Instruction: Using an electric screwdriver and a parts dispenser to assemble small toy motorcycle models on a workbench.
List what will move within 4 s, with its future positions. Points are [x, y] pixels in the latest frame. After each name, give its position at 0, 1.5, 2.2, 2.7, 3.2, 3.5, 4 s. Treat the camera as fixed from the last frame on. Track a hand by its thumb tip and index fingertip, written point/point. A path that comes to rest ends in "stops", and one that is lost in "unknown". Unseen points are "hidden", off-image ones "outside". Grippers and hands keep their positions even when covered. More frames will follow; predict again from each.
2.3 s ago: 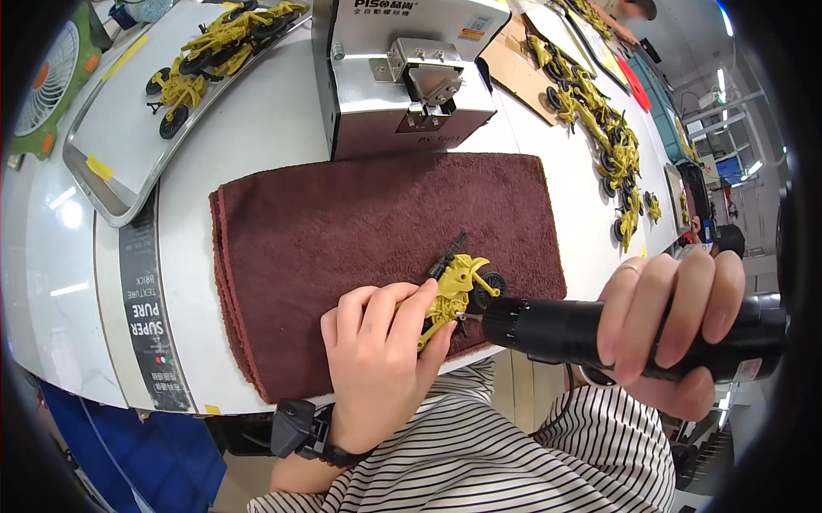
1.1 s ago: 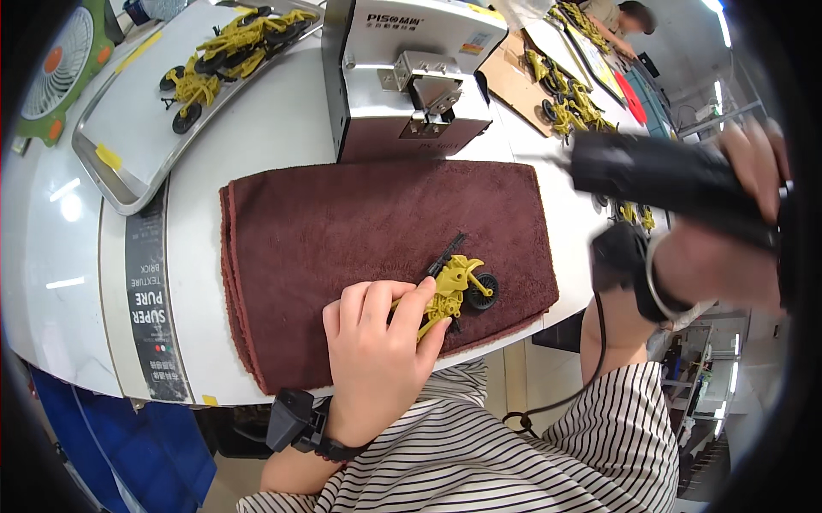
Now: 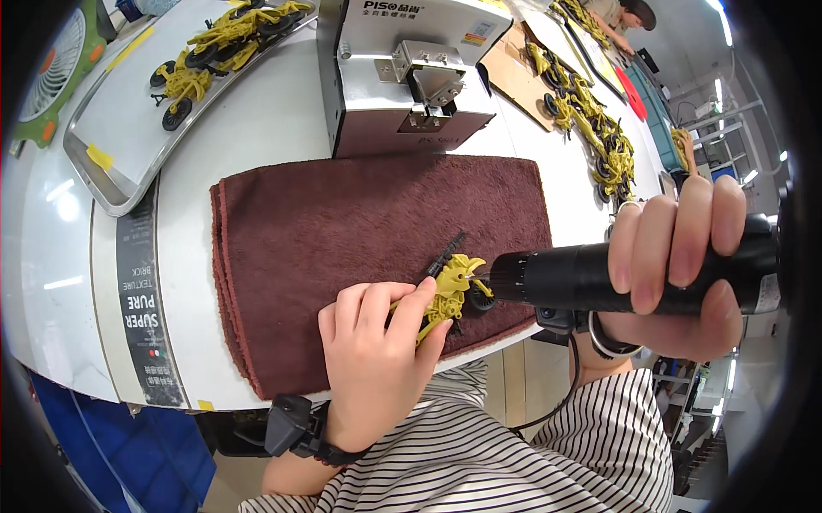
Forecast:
black electric screwdriver: [616, 277] [586, 38] [636, 311] [618, 301] [607, 301] [631, 328] [639, 108]
left hand: [434, 328]/[431, 285] [435, 325]/[430, 286] [431, 329]/[424, 288] [432, 332]/[424, 290] [431, 331]/[425, 289] [431, 331]/[426, 286] [503, 337]/[490, 275]

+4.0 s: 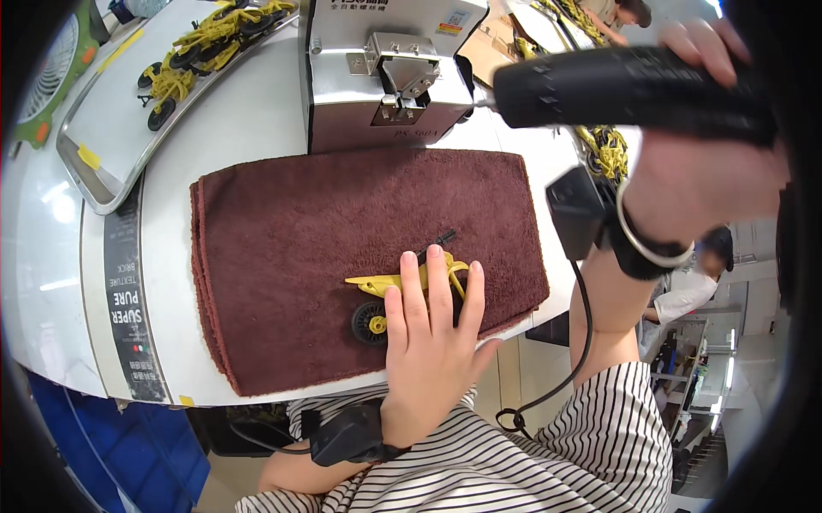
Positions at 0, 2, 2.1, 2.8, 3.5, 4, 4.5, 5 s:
black electric screwdriver: [629, 90] [438, 374] [437, 371] [570, 15] [544, 160] [483, 217] [474, 205] [655, 285]
yellow toy motorcycle: [414, 290] [436, 277] [436, 277] [422, 282] [420, 282] [416, 283] [424, 276] [413, 285]
left hand: [491, 337]/[476, 272] [485, 321]/[482, 277] [486, 322]/[483, 278] [466, 322]/[472, 279] [462, 314]/[465, 276] [466, 316]/[463, 283] [473, 314]/[465, 289] [486, 362]/[471, 279]

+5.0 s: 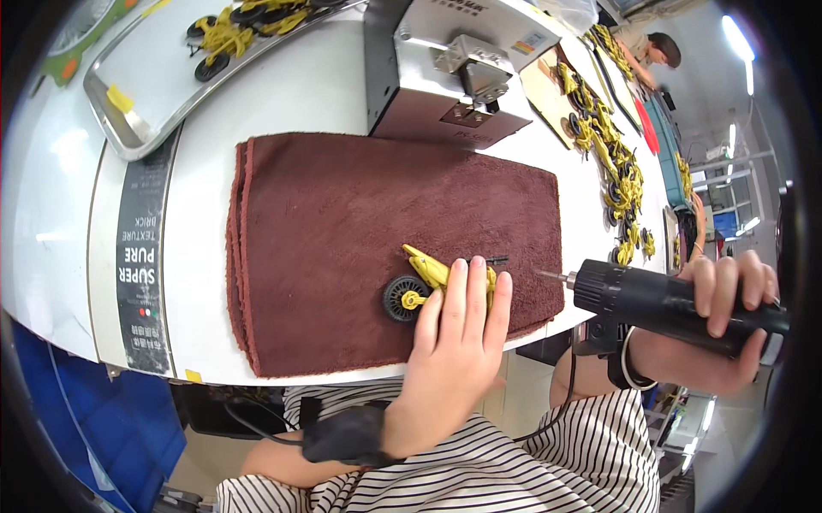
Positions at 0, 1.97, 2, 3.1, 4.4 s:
black electric screwdriver: [668, 305] [624, 335] [622, 335] [641, 358] [628, 356]
yellow toy motorcycle: [444, 282] [439, 331] [437, 331] hidden hidden
yellow toy motorcycle: [583, 131] [583, 131] [583, 131] [583, 131] [455, 298]
left hand: [502, 365]/[503, 283] [414, 332]/[415, 289] [413, 334]/[411, 289] [582, 270]/[597, 248] [470, 351]/[496, 267]
right hand: [752, 351]/[763, 296] [669, 363]/[679, 326] [668, 362]/[678, 326] [657, 375]/[664, 349] [679, 386]/[684, 351]

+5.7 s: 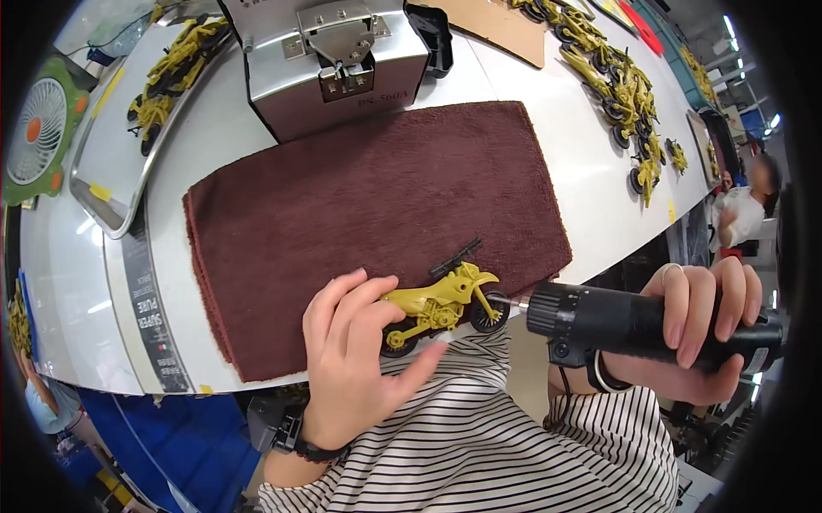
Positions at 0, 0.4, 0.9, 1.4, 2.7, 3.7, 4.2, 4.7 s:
black electric screwdriver: [642, 328] [608, 356] [568, 369] [550, 380] [574, 371] [557, 383] [543, 381] [561, 377]
yellow toy motorcycle: [434, 305] [448, 296] [448, 294] [459, 294] [468, 292] stops
left hand: [428, 341]/[399, 313] [437, 330]/[425, 284] [444, 329]/[427, 287] [447, 332]/[433, 287] stops
right hand: [729, 376]/[746, 311] [675, 446]/[725, 368] [598, 501]/[671, 440] [596, 511]/[658, 481] [600, 512]/[715, 416] outside/[716, 457] outside/[668, 475] outside/[696, 435]

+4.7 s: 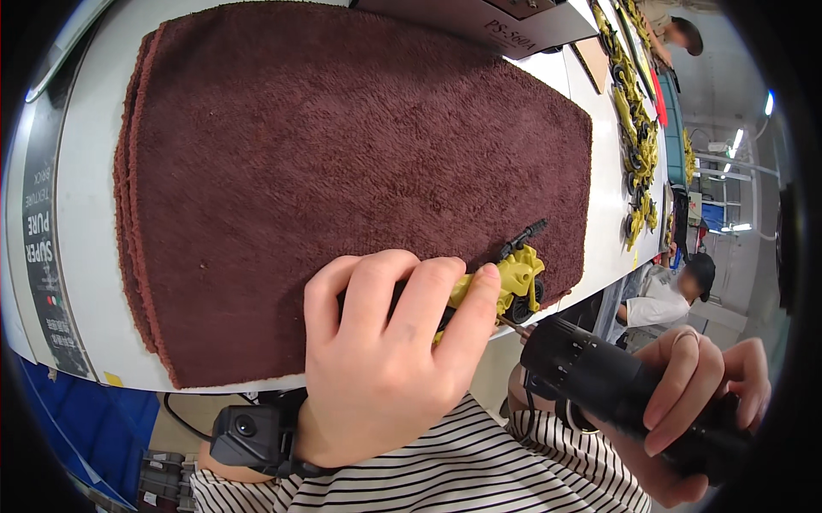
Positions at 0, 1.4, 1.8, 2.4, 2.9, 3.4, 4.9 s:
black electric screwdriver: [629, 395] [620, 385] [616, 382] [603, 383] [675, 383] [644, 369] [637, 380]
yellow toy motorcycle: [496, 287] [491, 284] [494, 284] [488, 283] [488, 288] [466, 290] [475, 289]
left hand: [470, 330]/[477, 278] [471, 333]/[472, 279] [469, 334]/[472, 279] [460, 334]/[471, 281] [457, 335]/[468, 279] [438, 334]/[450, 277] [445, 332]/[462, 275]

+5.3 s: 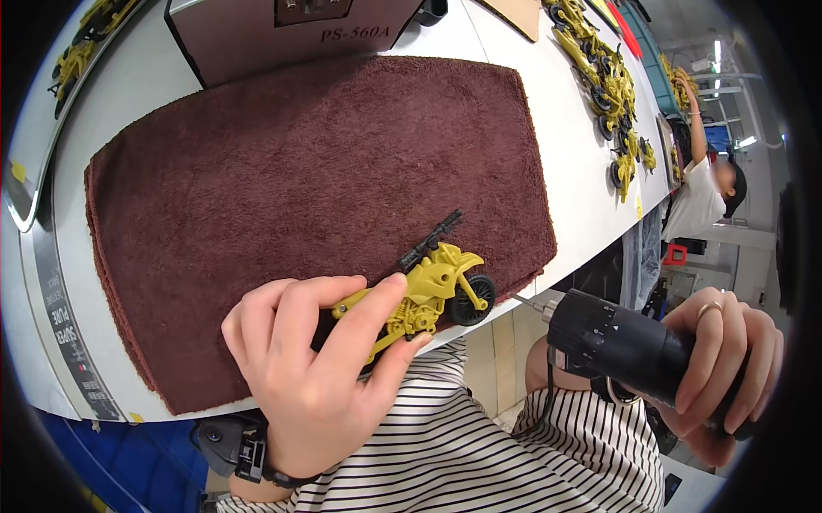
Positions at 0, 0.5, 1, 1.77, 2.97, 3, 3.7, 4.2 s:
black electric screwdriver: [649, 357] [652, 339] [650, 332] [617, 337] [614, 320] [615, 323] [611, 362] [647, 330]
left hand: [397, 344]/[382, 292] [393, 347]/[378, 296] [392, 350]/[371, 299] [397, 350]/[378, 298] [411, 345]/[393, 292] [411, 345]/[394, 291] [412, 343]/[396, 291] [414, 338]/[397, 288]
right hand: [704, 464]/[735, 410] [728, 427]/[747, 372] [736, 397]/[751, 348] [694, 437]/[710, 393] [670, 476]/[740, 386] [672, 476]/[743, 384] unknown

